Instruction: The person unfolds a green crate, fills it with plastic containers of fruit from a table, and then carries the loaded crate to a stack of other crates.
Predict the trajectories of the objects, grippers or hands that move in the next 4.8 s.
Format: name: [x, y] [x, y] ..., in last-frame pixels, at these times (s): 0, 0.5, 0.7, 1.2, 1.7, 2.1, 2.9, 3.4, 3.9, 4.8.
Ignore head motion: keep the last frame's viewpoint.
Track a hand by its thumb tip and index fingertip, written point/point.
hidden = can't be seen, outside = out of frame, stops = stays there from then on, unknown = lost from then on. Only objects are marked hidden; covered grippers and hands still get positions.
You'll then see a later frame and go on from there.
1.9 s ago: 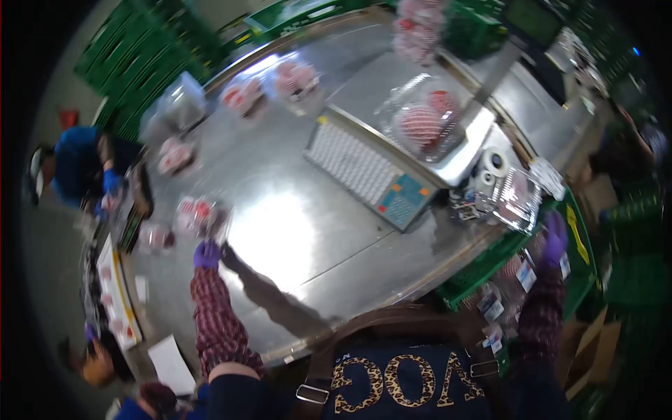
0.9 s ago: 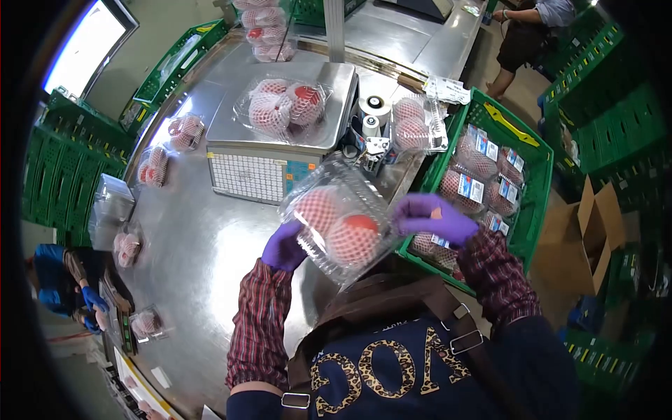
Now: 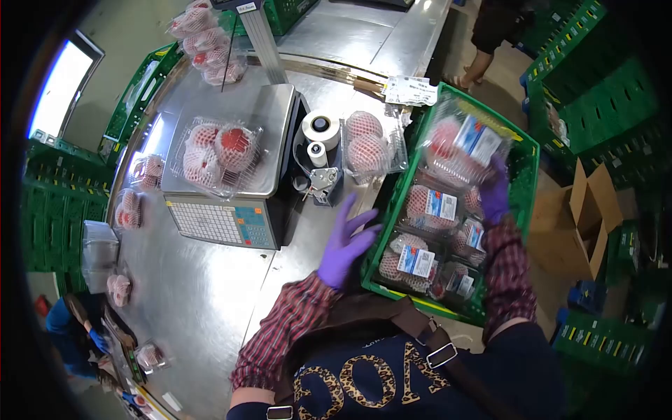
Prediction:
clear clamshell of three netted fruits: [219, 153] [219, 153] [219, 153] [213, 170] [231, 177] [282, 251] [344, 276] [469, 292] hidden hidden
clear clamshell of three netted fruits: [148, 171] [148, 171] [148, 171] [160, 177] [135, 175] [201, 161] [201, 161] [201, 161] [201, 161] [205, 173]
left hand: [369, 235]/[349, 198] [230, 333]/[234, 324] [205, 309]/[201, 301] [169, 193]/[172, 191] [132, 184]/[127, 178] [228, 234]/[238, 213] [326, 301]/[306, 260] [194, 284]/[197, 276] [151, 248]/[156, 244] [132, 236]/[132, 234]
right hand: [493, 158]/[486, 145] [498, 143]/[497, 143] [420, 125]/[420, 112] [258, 152]/[261, 149] [296, 200]/[295, 192] [352, 274]/[345, 262] [394, 275]/[397, 252] [497, 296]/[501, 283] [263, 200]/[269, 186] [259, 188]/[256, 176]

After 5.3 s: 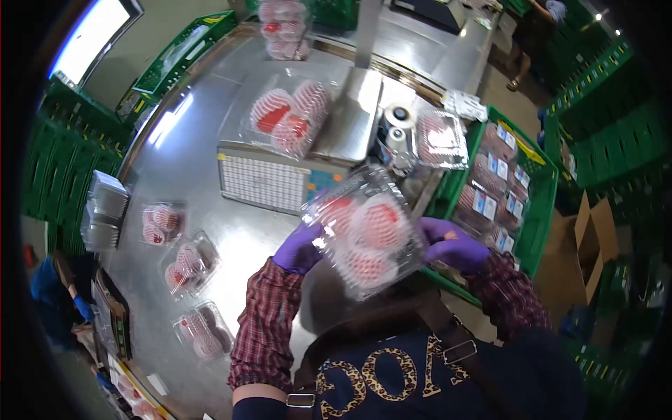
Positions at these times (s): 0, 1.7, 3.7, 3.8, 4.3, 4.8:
clear clamshell of three netted fruits: [363, 233] [518, 246] stops
clear clamshell of three netted fruits: [289, 115] [289, 115] [537, 211] [530, 206] stops
clear clamshell of two netted fruits: [203, 333] [202, 342] [310, 117] [310, 117] [310, 117] [389, 166]
clear clamshell of two netted fruits: [189, 267] [189, 267] [189, 267] [189, 267] [189, 267] [223, 158]
left hand: [309, 225]/[325, 208] [225, 365]/[225, 360] [277, 293]/[281, 288] [238, 312]/[246, 309] [182, 301]/[181, 301] [217, 221]/[215, 210]
right hand: [427, 256]/[409, 237] [379, 210]/[372, 194] [548, 212]/[543, 212] [545, 203]/[544, 202] [326, 174]/[323, 166] [431, 220]/[423, 202]

